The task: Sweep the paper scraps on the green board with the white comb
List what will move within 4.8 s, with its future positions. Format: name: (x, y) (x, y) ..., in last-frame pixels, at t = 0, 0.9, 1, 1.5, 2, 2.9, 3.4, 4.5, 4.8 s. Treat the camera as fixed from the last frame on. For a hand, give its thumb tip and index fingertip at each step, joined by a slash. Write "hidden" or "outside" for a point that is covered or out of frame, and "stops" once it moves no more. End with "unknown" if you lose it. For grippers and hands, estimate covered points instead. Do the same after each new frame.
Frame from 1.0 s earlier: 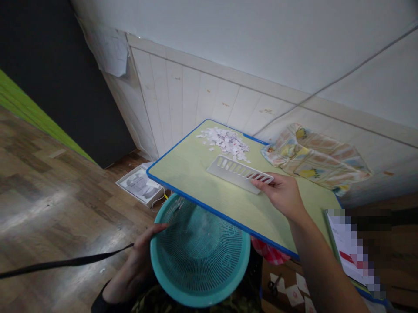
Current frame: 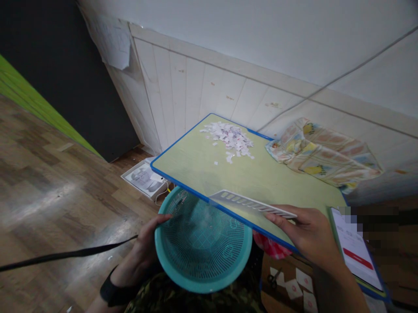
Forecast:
white slotted plastic comb: (251, 207) (244, 198) (243, 202) (235, 173) (230, 195) (244, 171) (254, 160) (223, 173) (229, 191)
teal plastic colander basket: (202, 239) (201, 236) (201, 236) (199, 233) (198, 231) (197, 232) (198, 234) (187, 231) (195, 237)
right hand: (268, 214)/(261, 214) (260, 204)/(253, 203) (261, 207)/(254, 207) (248, 181)/(244, 178) (248, 200)/(240, 198) (258, 178)/(255, 174) (267, 168)/(264, 167) (237, 178)/(230, 176) (245, 193)/(237, 193)

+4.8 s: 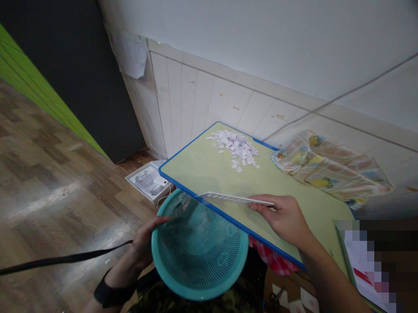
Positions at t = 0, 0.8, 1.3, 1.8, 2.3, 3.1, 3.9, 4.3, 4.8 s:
white slotted plastic comb: (235, 200) (246, 215) (251, 202) (260, 171) (255, 159) (249, 152) (254, 149) (254, 149) (249, 150)
left hand: (173, 220)/(175, 221) (174, 220)/(178, 222) (173, 230)/(175, 228) (175, 229)/(179, 228) (175, 225)/(177, 225) (174, 225)/(173, 223) (174, 226)/(170, 226) stops
right hand: (252, 203)/(244, 203) (266, 220)/(256, 220) (267, 210)/(261, 208) (271, 181)/(268, 179) (268, 165)/(265, 166) (262, 158)/(259, 158) (268, 154)/(265, 155) (266, 153)/(265, 156) (264, 153)/(263, 155)

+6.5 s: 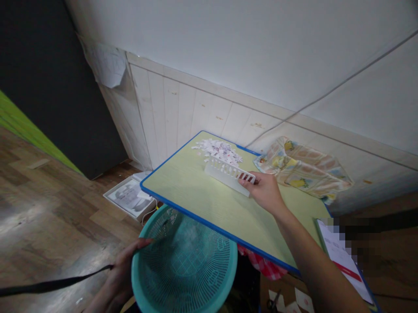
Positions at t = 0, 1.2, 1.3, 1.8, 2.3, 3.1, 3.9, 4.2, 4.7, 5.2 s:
white slotted plastic comb: (229, 176) (239, 214) (240, 219) (238, 229) (231, 219) (253, 174) (253, 189) (257, 191) (246, 189) (225, 176)
right hand: (241, 181)/(241, 186) (255, 219)/(248, 218) (256, 224)/(248, 223) (257, 232)/(247, 231) (248, 222)/(238, 221) (263, 183)/(261, 179) (269, 197)/(264, 195) (271, 199)/(266, 199) (261, 198)/(256, 197) (238, 183)/(238, 189)

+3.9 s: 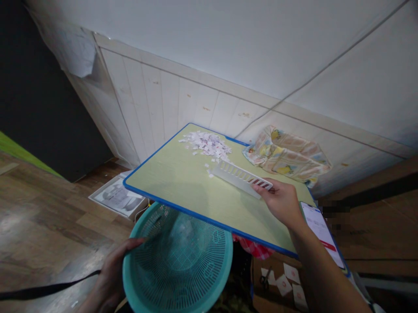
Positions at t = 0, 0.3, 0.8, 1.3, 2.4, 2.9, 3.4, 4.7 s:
white slotted plastic comb: (241, 179) (245, 181) (234, 179) (213, 167) (235, 160) (238, 163) (246, 162) (234, 158)
right hand: (256, 185)/(252, 183) (257, 187)/(253, 187) (248, 187)/(244, 186) (226, 174)/(226, 180) (244, 167)/(243, 168) (249, 169)/(248, 172) (257, 166)/(255, 165) (247, 160)/(248, 164)

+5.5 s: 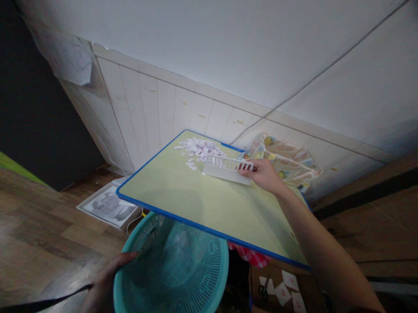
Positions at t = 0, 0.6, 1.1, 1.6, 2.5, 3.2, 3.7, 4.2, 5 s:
white slotted plastic comb: (228, 170) (227, 171) (245, 181) (235, 181) (243, 188) (245, 187) (242, 187) (242, 180) (242, 177)
left hand: (143, 257)/(148, 240) (144, 255)/(146, 250) (142, 256)/(149, 246) (142, 256)/(147, 250) (144, 256)/(149, 245) stops
right hand: (239, 171)/(241, 174) (239, 173)/(241, 177) (258, 183)/(259, 184) (248, 184)/(248, 186) (256, 195)/(251, 194) (257, 197)/(250, 195) (255, 196)/(248, 193) (257, 190)/(249, 189) (254, 187)/(249, 187)

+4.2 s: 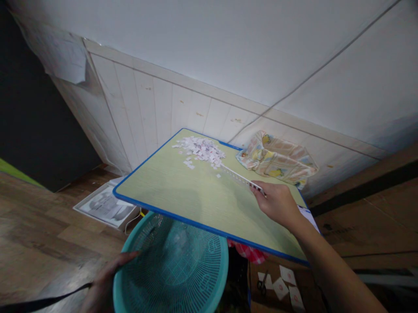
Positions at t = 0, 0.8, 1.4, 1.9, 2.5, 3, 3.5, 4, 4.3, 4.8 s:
white slotted plastic comb: (240, 178) (240, 175) (236, 176) (239, 171) (229, 166) (228, 166) (223, 166) (221, 163) stops
right hand: (255, 188)/(247, 186) (252, 184)/(247, 185) (246, 184)/(241, 183) (249, 181)/(245, 180) (240, 174)/(238, 177) (239, 173)/(236, 174) (234, 173)/(231, 176) (230, 172)/(228, 173) (229, 172)/(227, 173) (230, 171)/(226, 168)

